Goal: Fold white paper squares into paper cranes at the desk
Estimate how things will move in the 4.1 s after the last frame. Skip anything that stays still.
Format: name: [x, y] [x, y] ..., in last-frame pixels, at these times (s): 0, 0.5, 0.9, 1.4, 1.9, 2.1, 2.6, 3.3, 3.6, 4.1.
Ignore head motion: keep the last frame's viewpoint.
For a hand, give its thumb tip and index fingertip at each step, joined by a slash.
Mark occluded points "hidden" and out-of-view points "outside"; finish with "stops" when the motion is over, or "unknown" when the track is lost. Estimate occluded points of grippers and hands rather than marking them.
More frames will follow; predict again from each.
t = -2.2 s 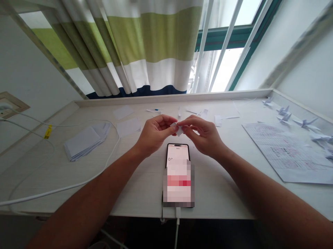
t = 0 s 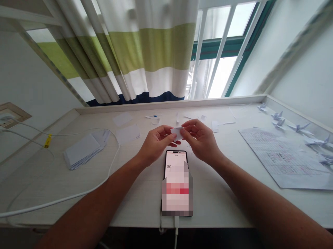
left hand: [179, 133]/[178, 132] [175, 130]/[171, 130] [176, 132]/[177, 129] [177, 132]/[177, 126] [178, 136]/[177, 127] [177, 133]/[177, 129] [178, 131]/[176, 134] [176, 136]/[178, 133] [175, 132]/[177, 134] [174, 131]/[175, 132]
right hand: [179, 130]/[182, 129] [177, 140]/[168, 138] [179, 138]/[175, 137] [180, 133]/[178, 133] [180, 130]/[179, 131] [178, 132]/[177, 132] [177, 135]/[176, 136] [180, 134]/[177, 133] [177, 133]/[175, 132] [175, 133]/[174, 130]

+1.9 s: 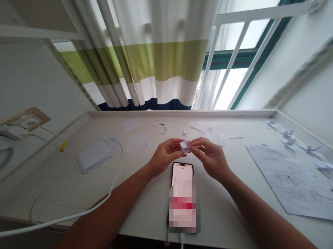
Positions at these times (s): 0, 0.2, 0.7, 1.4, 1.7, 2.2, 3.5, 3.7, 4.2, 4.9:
left hand: [186, 153]/[186, 142] [186, 149]/[186, 143] [187, 147]/[184, 148] [185, 151]/[186, 149] [183, 147]/[185, 148] [183, 146]/[183, 146] [182, 154]/[187, 150] [182, 155]/[186, 153] [183, 154]/[185, 151] [180, 148]/[185, 146]
right hand: [189, 148]/[188, 148] [187, 149]/[186, 148] [185, 150]/[184, 150] [189, 150]/[186, 149] [185, 149]/[184, 147] [183, 149]/[182, 145] [187, 147]/[188, 150] [187, 146]/[188, 150] [188, 147]/[189, 150] [185, 148]/[186, 150]

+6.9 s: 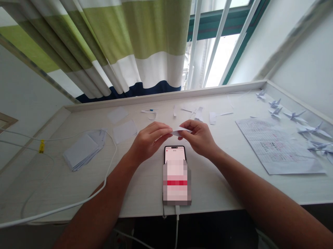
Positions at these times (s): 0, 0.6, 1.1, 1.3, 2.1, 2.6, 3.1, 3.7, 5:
small folded white paper: [178, 131] [176, 128] [173, 128] [171, 130] [172, 127] [173, 129] [174, 130] [175, 131] [171, 134]
left hand: [171, 137]/[175, 132] [175, 133]/[174, 127] [173, 128]/[171, 125] [172, 127]/[169, 125] [176, 129]/[175, 136] [177, 131]/[175, 137] [180, 134]/[175, 139] [178, 134]/[174, 139] [171, 133]/[167, 138]

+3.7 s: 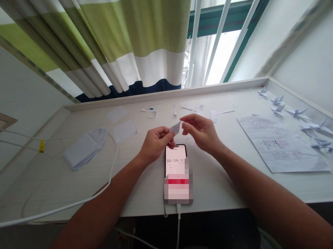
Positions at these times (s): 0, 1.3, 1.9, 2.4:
small folded white paper: [175, 129] [172, 132] [172, 135] [173, 132]
left hand: [179, 131]/[175, 137] [172, 131]/[168, 136] stops
right hand: [179, 124]/[179, 123] [179, 132]/[178, 134] [180, 134]/[180, 138] [178, 131]/[182, 126]

